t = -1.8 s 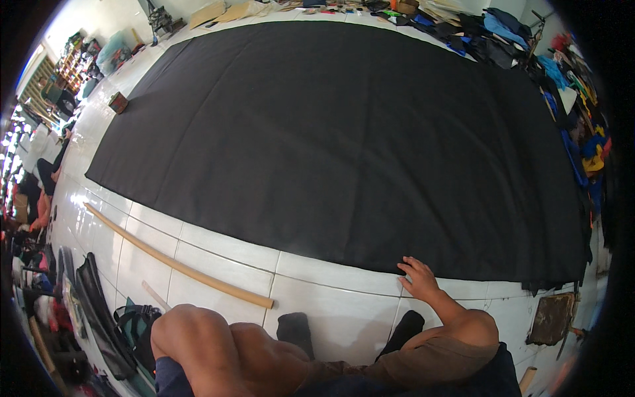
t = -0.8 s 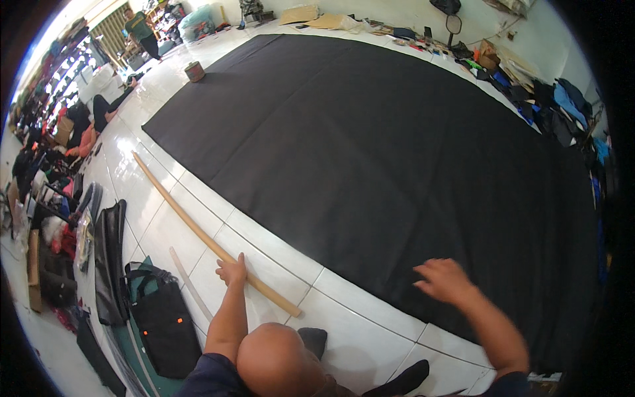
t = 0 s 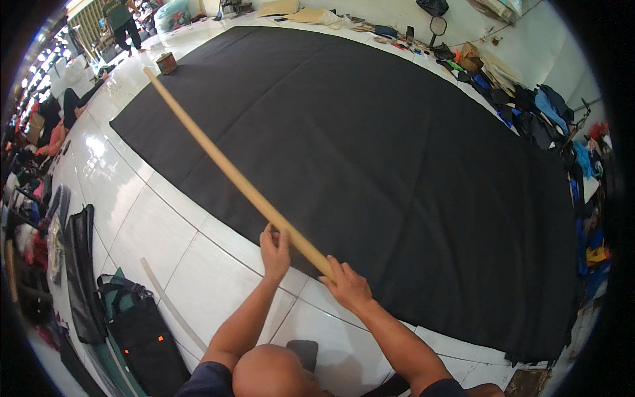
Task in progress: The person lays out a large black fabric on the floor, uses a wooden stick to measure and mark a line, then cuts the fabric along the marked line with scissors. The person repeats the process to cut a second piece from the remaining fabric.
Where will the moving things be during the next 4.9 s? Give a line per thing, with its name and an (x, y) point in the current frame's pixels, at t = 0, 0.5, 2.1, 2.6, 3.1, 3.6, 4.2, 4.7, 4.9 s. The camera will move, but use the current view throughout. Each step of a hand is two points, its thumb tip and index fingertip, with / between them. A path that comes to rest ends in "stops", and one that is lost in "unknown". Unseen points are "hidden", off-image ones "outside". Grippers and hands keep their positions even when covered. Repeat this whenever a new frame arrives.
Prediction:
long tan wooden stick: (230, 171) (307, 184) (465, 204) (466, 210) (469, 201) (469, 196) (468, 190) (466, 188) (463, 192)
right hand: (322, 280)/(331, 257) (407, 308)/(412, 291) (502, 217)/(510, 196) (462, 220)/(468, 206) (445, 230)/(445, 226) unknown

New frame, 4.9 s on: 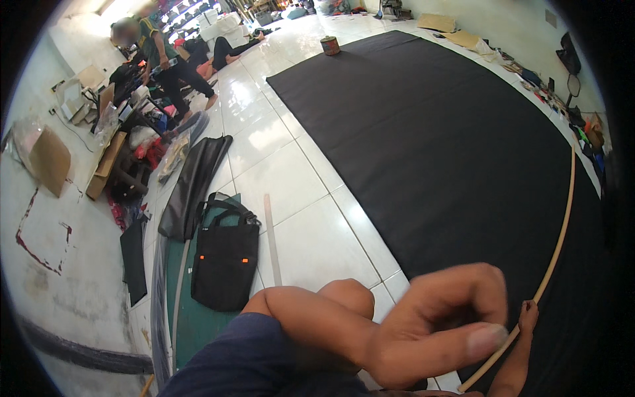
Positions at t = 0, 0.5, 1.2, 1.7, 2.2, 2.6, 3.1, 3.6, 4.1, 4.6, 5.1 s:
long tan wooden stick: (552, 265) (548, 282) (548, 285) (547, 286) (546, 286) (547, 285) (549, 284) (552, 283) (554, 270) stops

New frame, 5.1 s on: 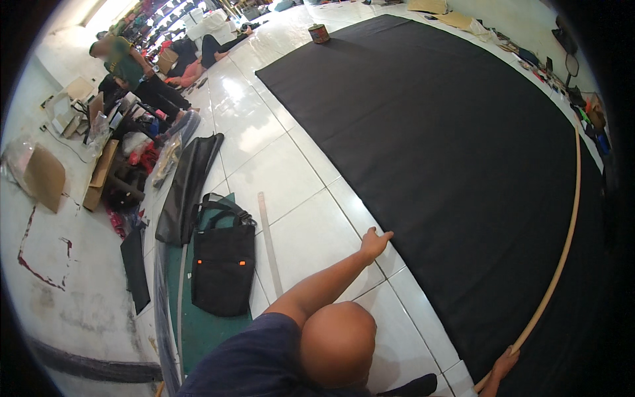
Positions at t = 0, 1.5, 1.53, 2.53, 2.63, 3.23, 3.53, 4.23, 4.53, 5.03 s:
long tan wooden stick: (565, 253) (544, 221) (551, 231) (443, 186) (434, 179) (486, 101) (427, 79) (446, 70) (459, 107) (562, 245)
left hand: (391, 232)/(372, 228) (382, 234)/(367, 226) (382, 233)/(367, 224) (372, 204)/(360, 195) (385, 189)/(372, 175) (416, 178)/(399, 163) (416, 187)/(398, 171) (412, 196)/(395, 180) (417, 187)/(400, 171) (423, 175)/(401, 159)
right hand: (512, 345)/(518, 349) (510, 326)/(523, 320) (512, 330)/(525, 325) (488, 286)/(494, 268) (488, 265)/(492, 249) (508, 167)/(513, 160) (479, 136)/(481, 128) (472, 110)/(476, 105) (509, 209)/(514, 199) (504, 364)/(514, 362)

